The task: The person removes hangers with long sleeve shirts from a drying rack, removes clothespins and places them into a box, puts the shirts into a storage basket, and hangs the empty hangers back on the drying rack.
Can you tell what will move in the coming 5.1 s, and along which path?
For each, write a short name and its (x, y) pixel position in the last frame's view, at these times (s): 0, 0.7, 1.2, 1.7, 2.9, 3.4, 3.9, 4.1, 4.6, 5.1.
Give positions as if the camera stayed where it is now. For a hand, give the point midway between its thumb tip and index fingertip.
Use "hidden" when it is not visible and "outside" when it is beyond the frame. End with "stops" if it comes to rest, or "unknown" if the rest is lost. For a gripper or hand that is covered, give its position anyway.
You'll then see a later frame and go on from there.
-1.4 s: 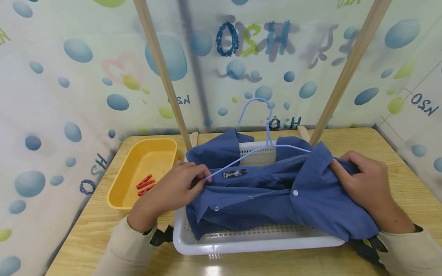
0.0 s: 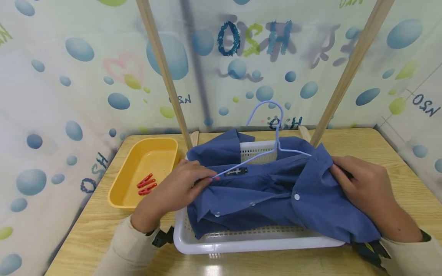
light blue wire hanger: (278, 151) (280, 153) (289, 149) (285, 147) (251, 134) (229, 129) (212, 118) (210, 112) (248, 108) (274, 116)
dark blue long sleeve shirt: (283, 194) (283, 195) (285, 193) (284, 196) (278, 200) stops
left hand: (211, 180) (213, 179) (208, 178) (205, 172) (169, 157) (144, 152) (127, 146) (126, 142) (158, 135) (188, 136)
right hand: (327, 163) (326, 164) (334, 163) (327, 162) (311, 174) (309, 178) (310, 178) (311, 175) (328, 152) (331, 156)

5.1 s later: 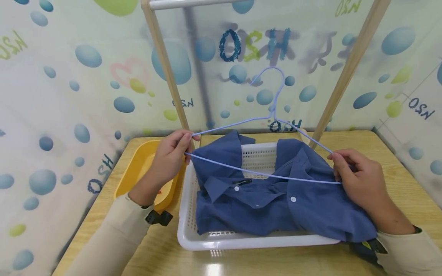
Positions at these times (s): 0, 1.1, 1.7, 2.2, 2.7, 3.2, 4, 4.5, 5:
light blue wire hanger: (273, 120) (292, 105) (294, 104) (299, 102) (298, 102) (297, 103) stops
left hand: (191, 139) (206, 151) (205, 145) (209, 137) (215, 151) (231, 189) (223, 156) (223, 150) (223, 150)
right hand: (327, 157) (344, 150) stops

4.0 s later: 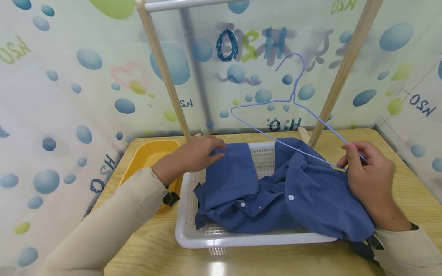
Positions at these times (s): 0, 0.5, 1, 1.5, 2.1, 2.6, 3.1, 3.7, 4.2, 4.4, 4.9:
light blue wire hanger: (291, 103) (291, 104) (292, 103) (292, 103) (293, 102) (297, 101) (297, 101) (299, 99) (305, 96) (309, 94) (312, 92)
dark blue long sleeve shirt: (276, 198) (276, 197) (276, 197) (276, 197) (277, 197) (278, 197) (278, 198) (281, 199) (285, 199) (287, 198) (295, 199)
left hand: (221, 155) (221, 149) (222, 149) (223, 148) (224, 145) (228, 135) (228, 159) (235, 183) (276, 166) (294, 163) (307, 168)
right hand: (342, 145) (341, 146) (342, 146) (343, 146) (344, 145) (346, 144) (346, 144) (349, 144) (354, 142) (357, 141) (360, 140)

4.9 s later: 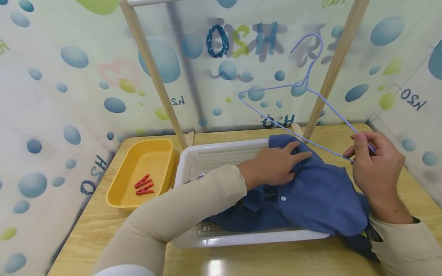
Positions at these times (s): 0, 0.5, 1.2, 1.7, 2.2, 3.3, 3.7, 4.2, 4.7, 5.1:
dark blue long sleeve shirt: (289, 196) (289, 196) (289, 194) (291, 192) (302, 182) (254, 166) (244, 174) (247, 185) (252, 194) (255, 194)
left hand: (299, 164) (303, 167) (300, 165) (304, 162) (305, 146) (206, 122) (201, 130) (208, 147) (217, 165) (229, 174)

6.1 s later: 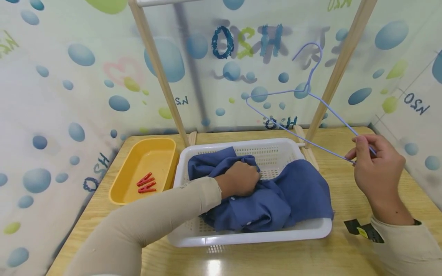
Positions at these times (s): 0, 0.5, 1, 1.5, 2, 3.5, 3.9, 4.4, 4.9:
dark blue long sleeve shirt: (262, 198) (262, 199) (260, 205) (260, 207) (259, 208) (261, 197) (260, 195) (257, 193) (260, 191)
left hand: (251, 181) (289, 170) (315, 192) (316, 195) (315, 192) (260, 195) (264, 200) (270, 201) (274, 200)

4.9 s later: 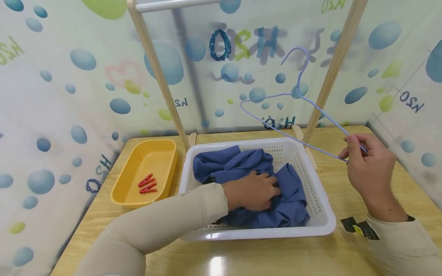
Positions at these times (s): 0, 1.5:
light blue wire hanger: (296, 96) (329, 43)
left hand: (273, 198) (193, 177)
right hand: (346, 138) (386, 86)

